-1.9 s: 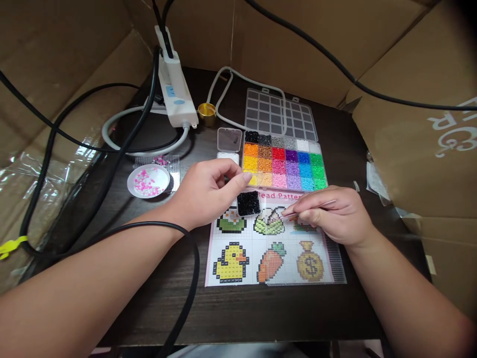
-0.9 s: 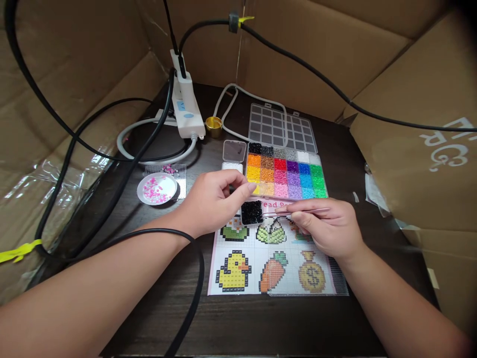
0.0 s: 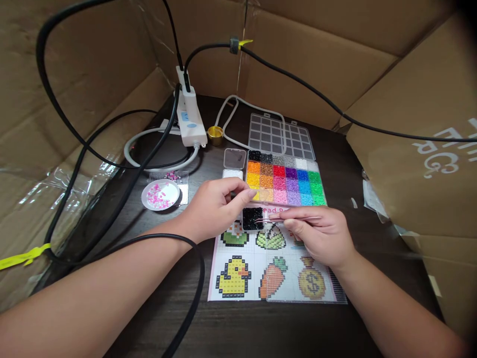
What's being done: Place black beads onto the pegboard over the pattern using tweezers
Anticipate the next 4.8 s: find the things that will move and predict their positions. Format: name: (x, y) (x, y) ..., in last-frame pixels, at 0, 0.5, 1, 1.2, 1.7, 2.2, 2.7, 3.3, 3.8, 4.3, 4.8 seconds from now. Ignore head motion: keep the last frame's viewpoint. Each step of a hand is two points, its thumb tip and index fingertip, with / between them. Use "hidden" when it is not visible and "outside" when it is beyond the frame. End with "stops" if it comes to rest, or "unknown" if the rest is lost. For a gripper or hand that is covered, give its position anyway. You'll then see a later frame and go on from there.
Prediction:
pink tweezers: (288, 220) (289, 220) (292, 219) (298, 218) (308, 224) (307, 227) (307, 227) (303, 217) (295, 216) (290, 219) (291, 219)
right hand: (283, 221)/(277, 218) (282, 222)/(276, 219) (286, 219)/(280, 218) (293, 218)/(289, 216) (300, 227)/(292, 226) (296, 233)/(291, 233) (296, 234)/(290, 232) (299, 217)/(295, 213) (289, 218)/(284, 211) (284, 220)/(278, 215) (285, 221)/(279, 215)

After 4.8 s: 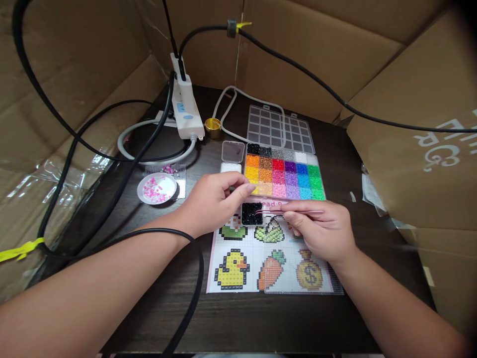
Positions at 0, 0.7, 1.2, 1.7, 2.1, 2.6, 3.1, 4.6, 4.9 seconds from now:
pink tweezers: (289, 212) (299, 213) (307, 224) stops
right hand: (283, 214)/(277, 209) (293, 214)/(289, 210) (296, 230)/(291, 230) stops

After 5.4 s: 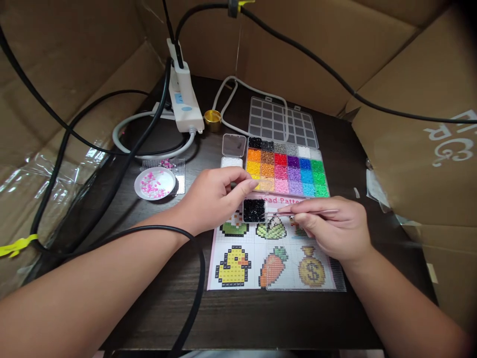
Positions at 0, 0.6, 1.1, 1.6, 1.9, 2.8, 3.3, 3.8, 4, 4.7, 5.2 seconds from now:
pink tweezers: (301, 213) (294, 216) (298, 214) (311, 220) (311, 224) (310, 227) (311, 224) (310, 224) (311, 223) (326, 195) (316, 191)
right hand: (294, 215)/(290, 211) (285, 218)/(279, 215) (289, 217)/(285, 213) (300, 226)/(296, 225) (300, 231)/(295, 229) (299, 233)/(293, 233) (299, 231)/(293, 230) (298, 230)/(292, 229) (299, 229)/(293, 228) (340, 186)/(329, 185) (329, 185)/(318, 183)

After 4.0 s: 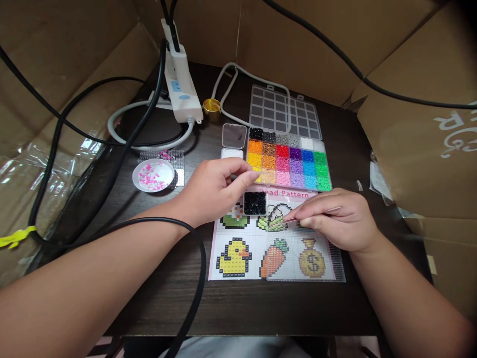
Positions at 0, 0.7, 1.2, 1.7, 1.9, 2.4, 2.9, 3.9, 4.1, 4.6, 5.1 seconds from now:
pink tweezers: (312, 215) (329, 187) (318, 183) (304, 203) (299, 205) (296, 205) (299, 205) (293, 206) stops
right hand: (299, 221)/(294, 220) (343, 177)/(331, 176) (331, 176)/(320, 175) (294, 205)/(287, 201) (291, 207)/(282, 204) (289, 207)/(280, 205) (290, 207)/(281, 203) (285, 209)/(277, 206) stops

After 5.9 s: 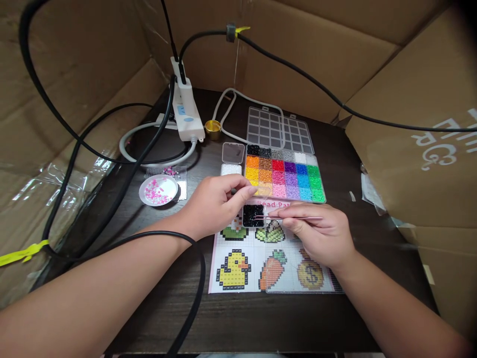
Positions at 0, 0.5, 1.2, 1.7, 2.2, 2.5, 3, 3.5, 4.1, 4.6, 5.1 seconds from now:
right hand: (281, 219)/(274, 217) (281, 220)/(273, 218) (283, 219)/(276, 217) (284, 219)/(277, 217) (284, 219)/(277, 217) (289, 217)/(284, 215) stops

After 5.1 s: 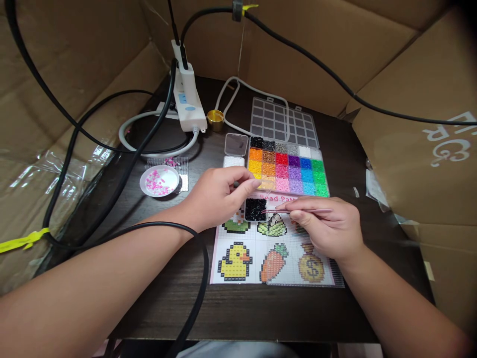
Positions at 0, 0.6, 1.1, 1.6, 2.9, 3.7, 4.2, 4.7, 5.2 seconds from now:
pink tweezers: (297, 210) (295, 210) (295, 211) (294, 212) (309, 213) (306, 212) (304, 211) (308, 206) (298, 211)
right hand: (290, 212)/(284, 210) (289, 212)/(283, 212) (288, 213)/(282, 211) (288, 214)/(281, 212) (298, 217)/(291, 219) (299, 217)/(292, 217) (299, 212)/(292, 212) (300, 206)/(295, 204) (290, 213)/(283, 209)

